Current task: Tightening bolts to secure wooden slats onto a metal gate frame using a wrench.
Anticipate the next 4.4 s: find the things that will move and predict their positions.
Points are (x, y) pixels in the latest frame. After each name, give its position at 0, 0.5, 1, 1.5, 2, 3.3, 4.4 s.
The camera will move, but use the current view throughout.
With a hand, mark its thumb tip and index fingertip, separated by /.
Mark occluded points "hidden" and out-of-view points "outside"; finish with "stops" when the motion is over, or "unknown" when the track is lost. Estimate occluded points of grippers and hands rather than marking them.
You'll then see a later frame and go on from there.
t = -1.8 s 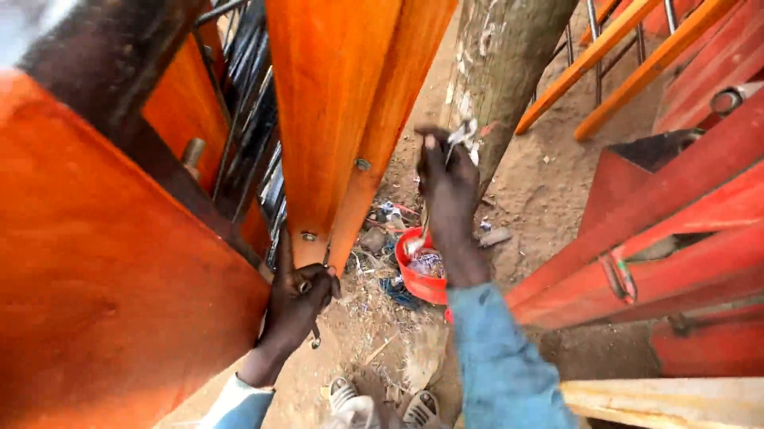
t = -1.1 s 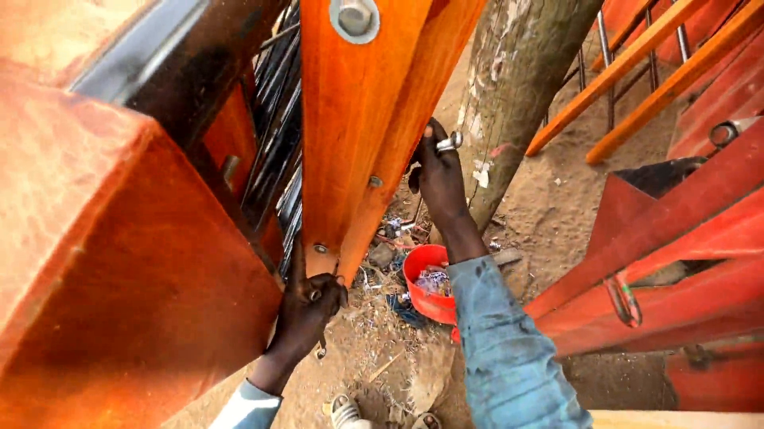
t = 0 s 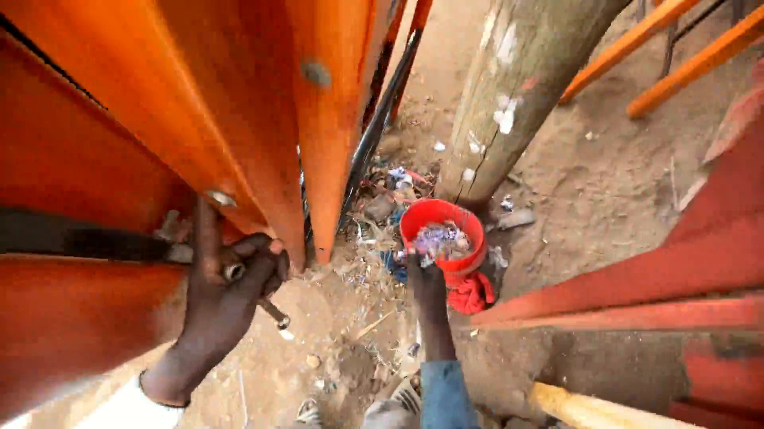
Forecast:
silver socket-end wrench: (420, 261) (370, 265) (354, 277) (359, 240) (340, 244) (350, 238) (363, 245)
offset ring spanner: (260, 299) (320, 297) hidden hidden hidden hidden hidden
left hand: (275, 249)/(200, 182) (329, 277)/(330, 266) (325, 258)/(317, 244) (315, 257)/(313, 241) (316, 253)/(316, 241) (317, 256)/(315, 242) (315, 271)/(313, 256)
right hand: (407, 249)/(405, 274) (364, 268)/(365, 280) (352, 278)/(350, 287) (349, 251)/(346, 243) (327, 244)/(328, 232) (337, 209)/(336, 207) (350, 224)/(348, 225)

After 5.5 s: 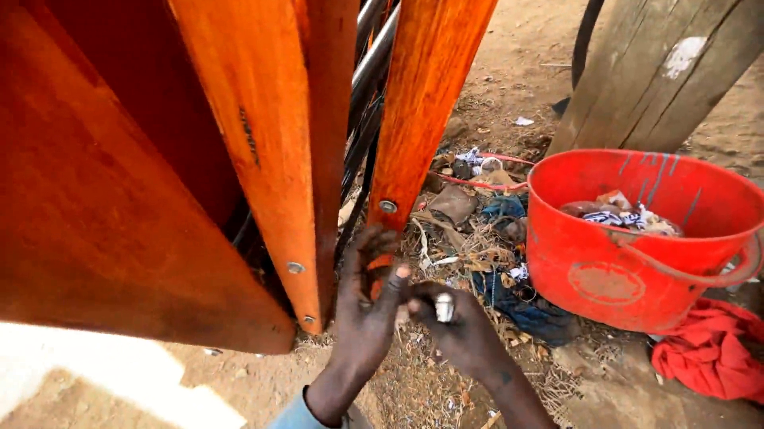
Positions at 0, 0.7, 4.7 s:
silver socket-end wrench: (444, 310) (498, 294) (542, 142)
offset ring spanner: hidden (470, 283) (502, 141)
left hand: (401, 264)/(382, 226) (357, 150)/(387, 140) (294, 305)/(293, 316)
right hand: (411, 303)/(403, 302) (467, 267)/(463, 265) (536, 113)/(531, 114)

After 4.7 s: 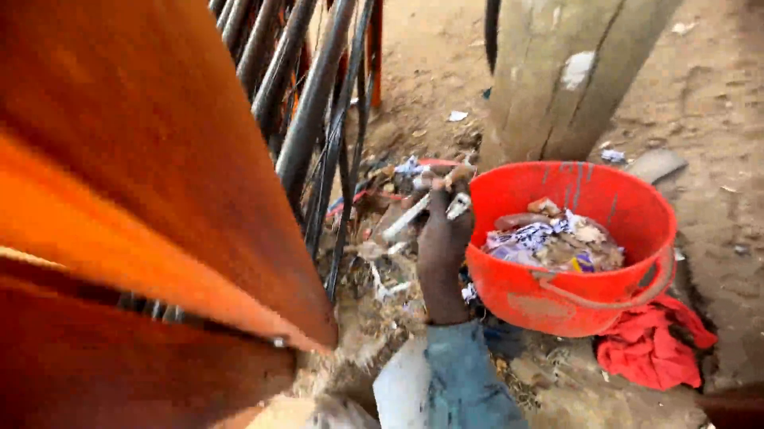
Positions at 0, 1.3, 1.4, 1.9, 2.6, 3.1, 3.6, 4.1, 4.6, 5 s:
silver socket-end wrench: (448, 212) (348, 269) (346, 267) (339, 268) (361, 276) (335, 217) (326, 211) (348, 216) (411, 345) (367, 393)
offset ring spanner: (407, 217) (341, 275) (340, 276) hidden hidden hidden hidden hidden (398, 373) (345, 386)
left hand: (247, 390)/(252, 392) (272, 343)/(274, 300) (273, 345)/(264, 295) (255, 355)/(268, 320) (229, 324)/(231, 292) (226, 312)/(219, 295) (229, 311)/(227, 287) (231, 306)/(237, 272) outside/(379, 401) outside/(316, 418)
right hand: (435, 185)/(432, 181) (297, 230)/(309, 233) (296, 230)/(307, 232) (299, 235)/(303, 234) (332, 215)/(320, 220) (311, 223)/(303, 224) (303, 229)/(309, 234) (324, 215)/(323, 221) (437, 293)/(399, 288) (398, 307)/(359, 295)

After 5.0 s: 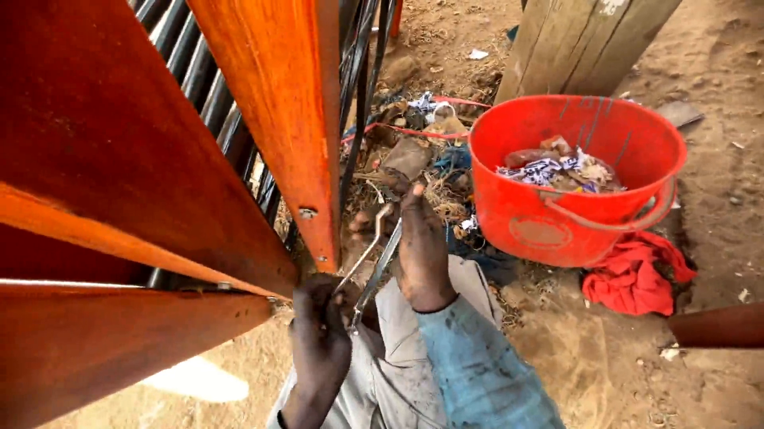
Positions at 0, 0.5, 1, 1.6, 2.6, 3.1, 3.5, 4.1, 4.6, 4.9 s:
silver socket-end wrench: (382, 262) (390, 257) (371, 220) (385, 132) (377, 130) (374, 129) hidden hidden hidden hidden
offset ring spanner: (362, 256) (286, 289) (272, 270) (263, 237) (257, 225) (260, 213) (259, 214) (268, 228) (277, 335) (278, 332)
left hand: (332, 296)/(333, 284) (308, 236)/(296, 233) (310, 233)/(283, 208) (310, 221)/(294, 192) (308, 217)/(297, 189) (304, 210)/(298, 187) (306, 211)/(288, 180) (295, 244)/(290, 213) (298, 335)/(313, 337) (300, 335)/(312, 314)
right hand: (418, 186)/(379, 179) (391, 203)/(375, 189) (362, 213)/(353, 184) (335, 107)/(327, 117) (328, 107)/(346, 118) (331, 114)/(324, 120) (331, 113)/(322, 113) (333, 98)/(329, 131) (349, 102)/(345, 122) (344, 109)/(339, 131)

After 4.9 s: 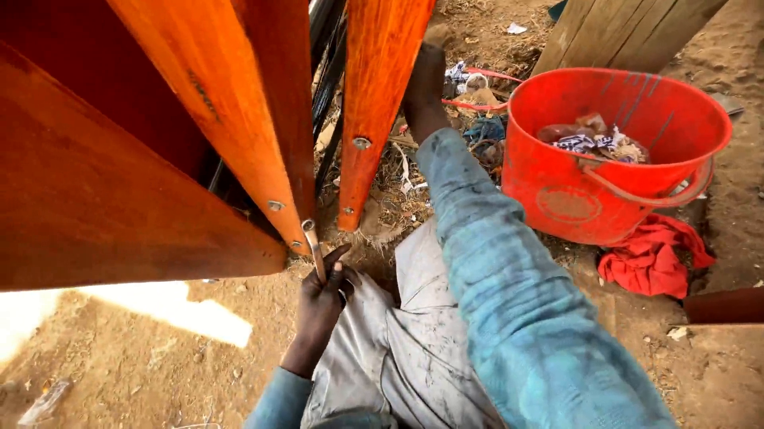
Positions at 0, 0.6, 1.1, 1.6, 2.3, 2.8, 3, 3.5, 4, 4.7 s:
silver socket-end wrench: hidden hidden (459, 76) outside (488, 42) (469, 72) (480, 63) (442, 89) (451, 83) (405, 65)
offset ring spanner: (318, 260) (333, 255) (403, 209) (339, 171) (337, 160) (338, 162) (334, 169) (345, 175) stops
left hand: (339, 264)/(350, 248) (355, 249)/(367, 228) (379, 164)/(348, 126) (369, 142)/(345, 102) (376, 138)/(352, 91) (377, 135)/(356, 92) (370, 146)/(344, 101) (372, 142)/(350, 91) (374, 140)/(353, 97) (370, 139)/(348, 99)
right hand: (401, 49)/(396, 70) (405, 54)/(394, 64) (477, 99)/(477, 89) outside (454, 24)/(437, 23) (460, 41)/(439, 38) (456, 39)/(440, 44) (439, 67)/(416, 65) (433, 51)/(415, 56) (398, 62)/(393, 53)

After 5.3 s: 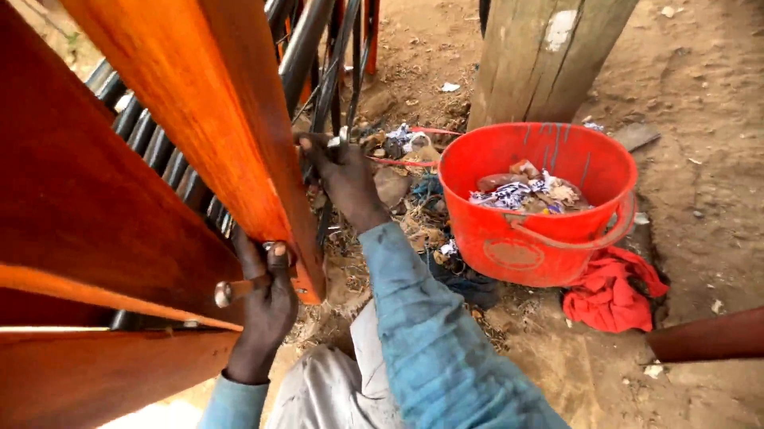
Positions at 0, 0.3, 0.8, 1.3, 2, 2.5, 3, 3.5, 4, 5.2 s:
silver socket-end wrench: (334, 161) (331, 195) (333, 202) (337, 201) (338, 196) (329, 198) stops
offset ring spanner: (248, 287) (248, 287) (246, 292) (244, 294) (246, 292) (242, 289) (237, 277) stops
right hand: (311, 142)/(304, 140) (299, 154)/(295, 161) (300, 156)/(294, 157) (295, 154)/(292, 157) (292, 149)/(305, 184) (294, 152)/(292, 157) (297, 156)/(297, 159) (299, 156)/(292, 148) stops

